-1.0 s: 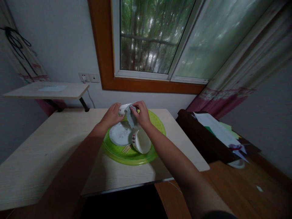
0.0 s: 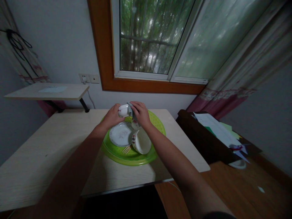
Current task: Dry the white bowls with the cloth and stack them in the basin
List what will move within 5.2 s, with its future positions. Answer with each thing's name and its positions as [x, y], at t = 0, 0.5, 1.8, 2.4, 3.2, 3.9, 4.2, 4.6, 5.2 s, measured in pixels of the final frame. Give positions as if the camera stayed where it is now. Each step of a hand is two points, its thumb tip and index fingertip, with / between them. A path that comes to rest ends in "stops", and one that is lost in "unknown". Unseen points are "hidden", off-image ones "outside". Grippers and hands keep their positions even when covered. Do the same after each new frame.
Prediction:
white bowl with red pattern: [125, 110] [123, 105] [122, 108] [123, 108] [122, 106] [121, 107] [121, 105] stops
gray-blue cloth: [132, 112] [134, 110] [129, 109] [131, 107] [132, 106] [125, 106] [132, 107] [128, 107] [133, 108]
left hand: [123, 117]/[122, 108] [123, 114]/[115, 103] [124, 116]/[119, 108] [124, 115]/[118, 107] [123, 114]/[117, 106] [124, 114]/[116, 107] [122, 111]/[114, 105] [124, 114]/[116, 107] [123, 112]/[114, 105]
right hand: [132, 107]/[128, 103] [134, 107]/[132, 104] [127, 115]/[127, 101] [134, 111]/[130, 101] [134, 110]/[130, 101] [126, 113]/[122, 104] [130, 109]/[130, 100] [129, 111]/[127, 102] [130, 109]/[131, 102]

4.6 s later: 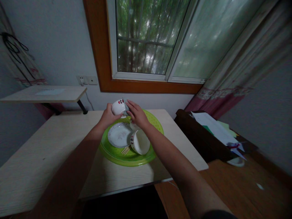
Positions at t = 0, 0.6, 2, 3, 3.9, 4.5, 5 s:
gray-blue cloth: [126, 108] [131, 109] [125, 108] [126, 107] [127, 107] [130, 111] [130, 116]
right hand: [127, 112]/[125, 103] [128, 110]/[129, 103] [127, 116]/[124, 104] [129, 114]/[125, 102] [127, 115]/[125, 102] [130, 110]/[131, 102] [126, 113]/[130, 104]

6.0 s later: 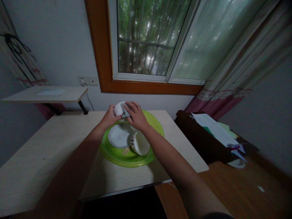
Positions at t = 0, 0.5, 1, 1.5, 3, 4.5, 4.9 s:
gray-blue cloth: [126, 112] [129, 109] [129, 109] [133, 110] [130, 110] stops
left hand: [122, 116]/[117, 108] [120, 113]/[113, 106] [119, 111]/[111, 105] [120, 111]/[115, 107] [117, 108]/[112, 104] [117, 111]/[115, 100] [113, 108]/[110, 101]
right hand: [127, 117]/[123, 105] [132, 114]/[127, 103] [131, 112]/[128, 102] [128, 113]/[131, 102] [128, 113]/[128, 102] [129, 112]/[129, 104] [128, 112]/[127, 105]

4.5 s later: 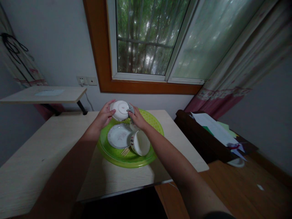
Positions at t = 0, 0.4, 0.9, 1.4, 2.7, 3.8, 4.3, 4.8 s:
white bowl with red pattern: [120, 111] [118, 110] [117, 111] [116, 110] [115, 111] [114, 109] [116, 110] [118, 112]
gray-blue cloth: [131, 109] [130, 109] [124, 112] [125, 111] [120, 115] [119, 116] [119, 120] [119, 120]
left hand: [117, 111]/[115, 100] [113, 108]/[110, 101] [113, 108]/[109, 103] [112, 108]/[107, 103] [112, 108]/[105, 105] [111, 107]/[103, 105] [114, 109]/[107, 107] [116, 111]/[110, 108]
right hand: [129, 112]/[129, 104] [127, 112]/[127, 105] [124, 116]/[123, 110] [122, 117]/[122, 109] [124, 118]/[118, 113] [122, 119]/[119, 110] [121, 120]/[116, 110] [123, 116]/[121, 108]

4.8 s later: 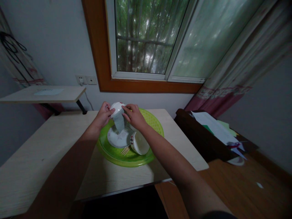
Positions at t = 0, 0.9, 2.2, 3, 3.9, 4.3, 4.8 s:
gray-blue cloth: [119, 119] [121, 117] [124, 117] [128, 116] [127, 112] [127, 113] [122, 112]
left hand: [116, 110]/[109, 108] [116, 110]/[109, 108] [114, 109]/[107, 107] [116, 110]/[112, 105] [121, 116]/[116, 106] stops
right hand: [123, 115]/[121, 107] [123, 115]/[121, 111] [125, 114]/[127, 106] [127, 110]/[131, 102] [124, 115]/[126, 100] [127, 113]/[126, 100] [125, 115]/[120, 106]

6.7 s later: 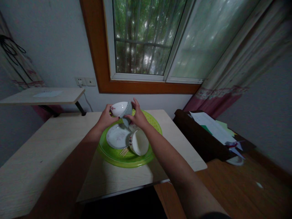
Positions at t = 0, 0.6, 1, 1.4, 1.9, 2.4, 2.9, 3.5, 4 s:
gray-blue cloth: [127, 114] [123, 108] [127, 109] [126, 108] [129, 115] [125, 113] [130, 116] [125, 109] [130, 116]
right hand: [124, 117]/[133, 98] [127, 113]/[123, 105] [127, 111]/[126, 103] [126, 112]/[125, 104] [131, 109]/[127, 103] [127, 112]/[123, 106] [130, 110]/[127, 106] [125, 113]/[120, 106] [132, 110]/[129, 103]

